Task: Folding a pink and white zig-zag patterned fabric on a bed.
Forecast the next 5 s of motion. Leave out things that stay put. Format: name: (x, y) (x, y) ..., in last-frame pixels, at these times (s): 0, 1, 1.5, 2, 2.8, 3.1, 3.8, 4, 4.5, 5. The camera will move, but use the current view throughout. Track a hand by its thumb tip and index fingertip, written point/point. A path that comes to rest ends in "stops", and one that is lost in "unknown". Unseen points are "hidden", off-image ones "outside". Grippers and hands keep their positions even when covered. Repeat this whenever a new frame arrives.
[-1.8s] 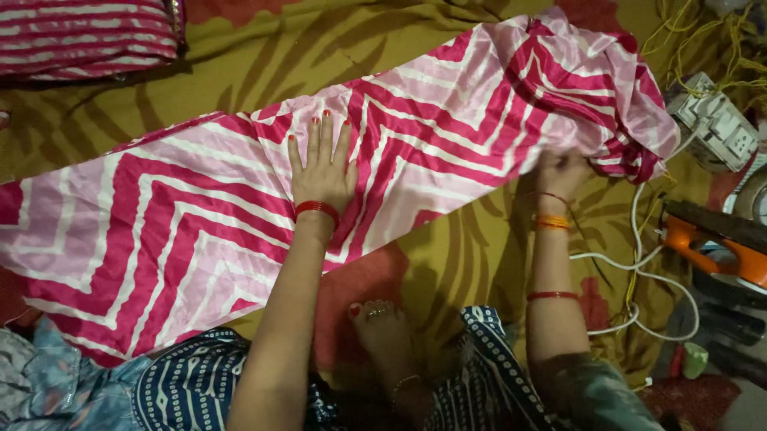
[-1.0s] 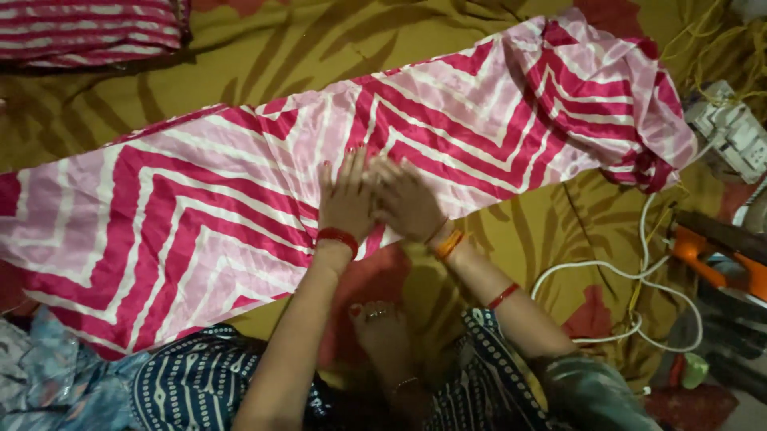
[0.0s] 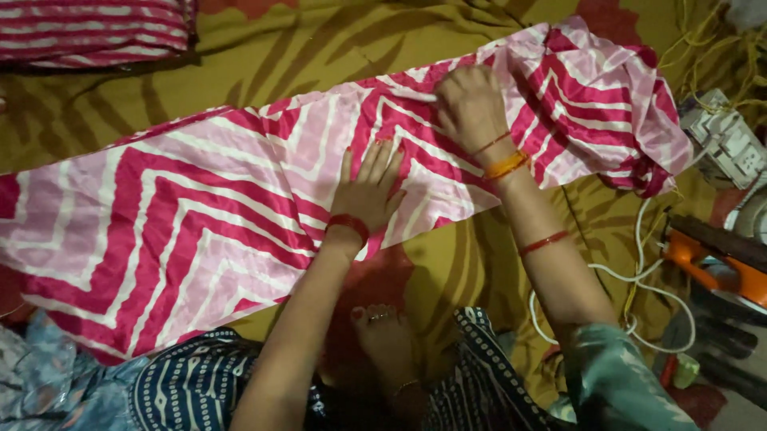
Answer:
pink and white zig-zag fabric: (366, 162) (365, 167) (365, 179) (373, 182) (379, 171) (377, 173) (375, 177) (378, 174) (376, 172) (372, 151)
left hand: (405, 192)/(400, 148) (394, 182)/(391, 146) (387, 183)/(387, 146) (362, 128)/(367, 91) (355, 154)/(361, 130) (359, 169)/(353, 127) (359, 172)/(348, 129) (368, 190)/(350, 150) (368, 205)/(350, 167) (366, 211)/(350, 176)
right hand: (440, 106)/(442, 93) (450, 79)/(451, 67) (483, 115)/(484, 108) (448, 160)/(458, 143) (424, 135)/(424, 122) (414, 160)/(427, 117) (478, 133)/(498, 95) (438, 150)/(456, 119) (445, 166)/(468, 127) (346, 204)/(338, 158)

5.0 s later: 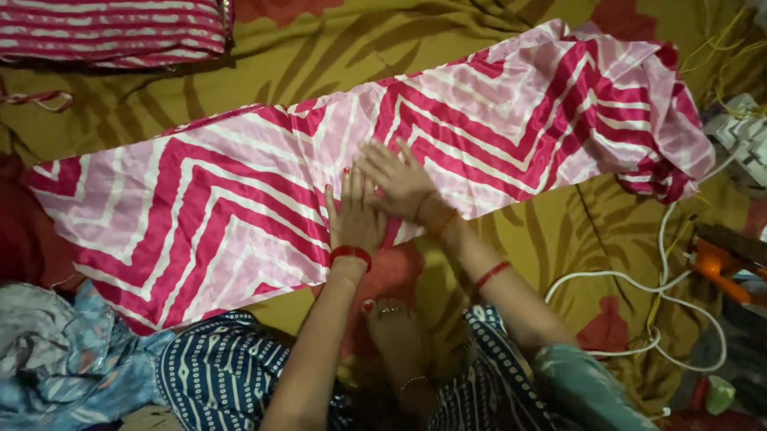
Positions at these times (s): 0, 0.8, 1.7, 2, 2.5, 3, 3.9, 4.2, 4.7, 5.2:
pink and white zig-zag fabric: (389, 150) (383, 162) (384, 163) (386, 169) (415, 166) (486, 143) (495, 129) (502, 129) (495, 132) (503, 128)
left hand: (383, 207)/(368, 174) (385, 205)/(372, 171) (123, 256)/(67, 250) (122, 248)/(89, 253) (255, 239)/(245, 224) (469, 231)/(466, 197) (334, 121)/(315, 78) (342, 107)/(332, 76) (298, 115)/(277, 90) (326, 174)/(294, 150)
right hand: (364, 200)/(357, 156) (390, 177)/(398, 129) (314, 256)/(293, 214) (315, 258)/(293, 215) (317, 251)/(300, 212) (488, 142)/(462, 135) (467, 158)/(478, 133) (374, 250)/(342, 231) (354, 256)/(339, 242) (431, 142)/(448, 102)

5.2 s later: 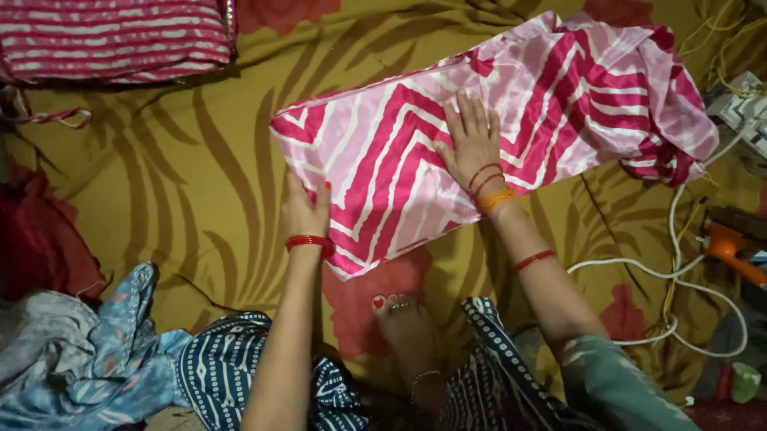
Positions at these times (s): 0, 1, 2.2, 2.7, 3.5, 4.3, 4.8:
pink and white zig-zag fabric: (503, 126) (365, 181) stops
left hand: (327, 179)/(294, 156) (273, 194)/(239, 166) (273, 194)/(243, 168) (275, 193)/(244, 168) (325, 118)/(319, 107) (324, 114)/(320, 112) (332, 121)/(324, 115)
right hand: (432, 142)/(448, 102) (397, 180)/(392, 163) (447, 121)/(448, 105) (443, 124)/(444, 112) (443, 129)/(442, 113) (475, 133)/(495, 121) (462, 152)/(477, 151)

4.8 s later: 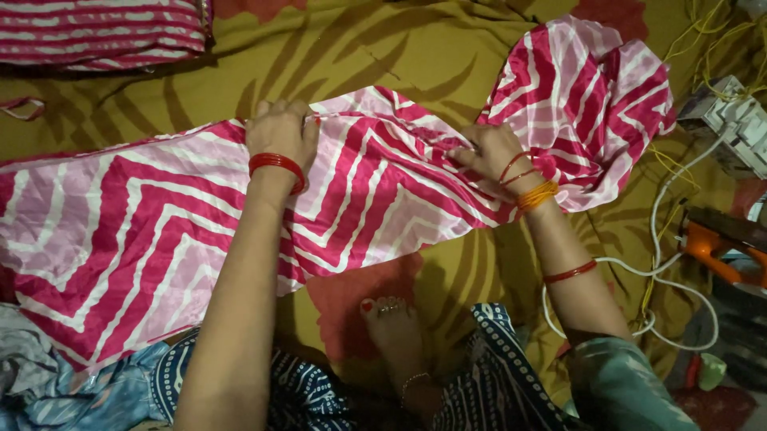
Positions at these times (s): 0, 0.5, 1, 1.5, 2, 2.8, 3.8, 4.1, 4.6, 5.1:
left hand: (314, 121)/(306, 115) (301, 108)/(297, 106) (308, 126)/(302, 111) (297, 112)/(297, 104) (339, 172)/(335, 137) (335, 174)/(321, 137) (324, 157)/(310, 127) (321, 136)/(306, 110) (311, 122)/(301, 116) (372, 144)/(376, 120)
right hand: (451, 153)/(466, 151) (551, 69)/(559, 64) (482, 75)/(486, 56) (468, 76)/(469, 69) (439, 137)/(444, 122) (458, 155)/(464, 145) (490, 101)/(494, 91) (518, 103)/(520, 88) (534, 101)/(534, 86) (526, 50)/(529, 53)

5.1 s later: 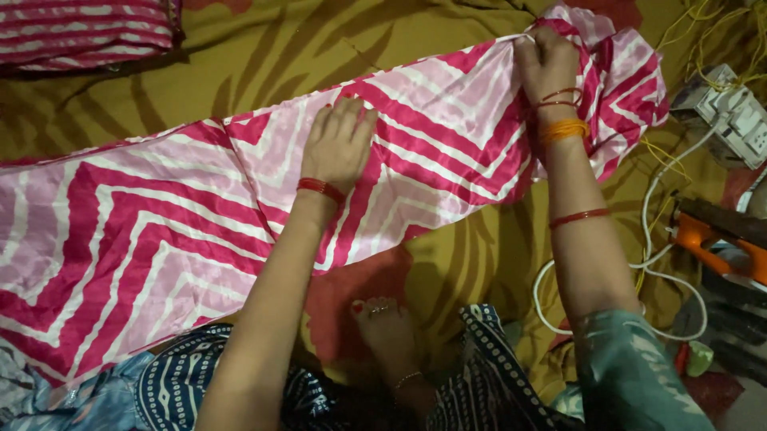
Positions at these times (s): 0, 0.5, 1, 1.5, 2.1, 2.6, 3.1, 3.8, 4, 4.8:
pink and white zig-zag fabric: (348, 186) (358, 190) (363, 184) (376, 177) (380, 177) (371, 179) (367, 183) (364, 180) stops
left hand: (366, 135)/(370, 110) (377, 146)/(370, 99) (377, 146)/(370, 101) (376, 147)/(371, 103) (378, 146)/(372, 101) (340, 176)/(322, 135) (334, 168)/(320, 125) (329, 233)/(303, 198) (328, 235)/(304, 200) (324, 237)/(301, 204)
right hand: (522, 41)/(524, 44) (513, 96)/(519, 72) (650, 104)/(646, 103) unknown

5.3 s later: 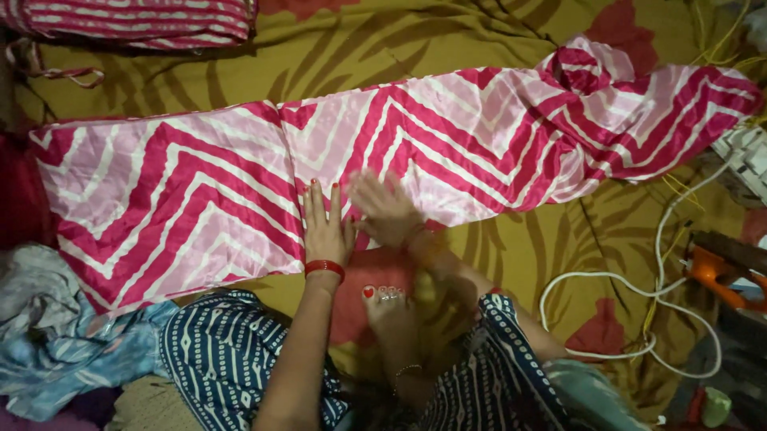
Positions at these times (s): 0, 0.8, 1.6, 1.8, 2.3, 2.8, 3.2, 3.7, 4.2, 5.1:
pink and white zig-zag fabric: (389, 162) (390, 164) (384, 163) (394, 165) (391, 163) (406, 163) (466, 156) (502, 144) (510, 146) (504, 139)
left hand: (349, 217)/(334, 185) (346, 218)/(333, 186) (253, 209)/(252, 190) (128, 211)/(75, 190) (93, 225)/(71, 226) (168, 201)/(138, 133) (345, 194)/(325, 128) (439, 196)/(430, 147) (354, 185)/(336, 147) (329, 227)/(295, 178)
right hand: (360, 213)/(362, 173) (362, 182)/(362, 144) (353, 166)/(358, 121) (305, 244)/(284, 204) (310, 249)/(287, 211) (307, 219)/(300, 174) (344, 203)/(337, 202) (467, 105)/(455, 98) (463, 118)/(477, 80) (452, 163)/(480, 126)

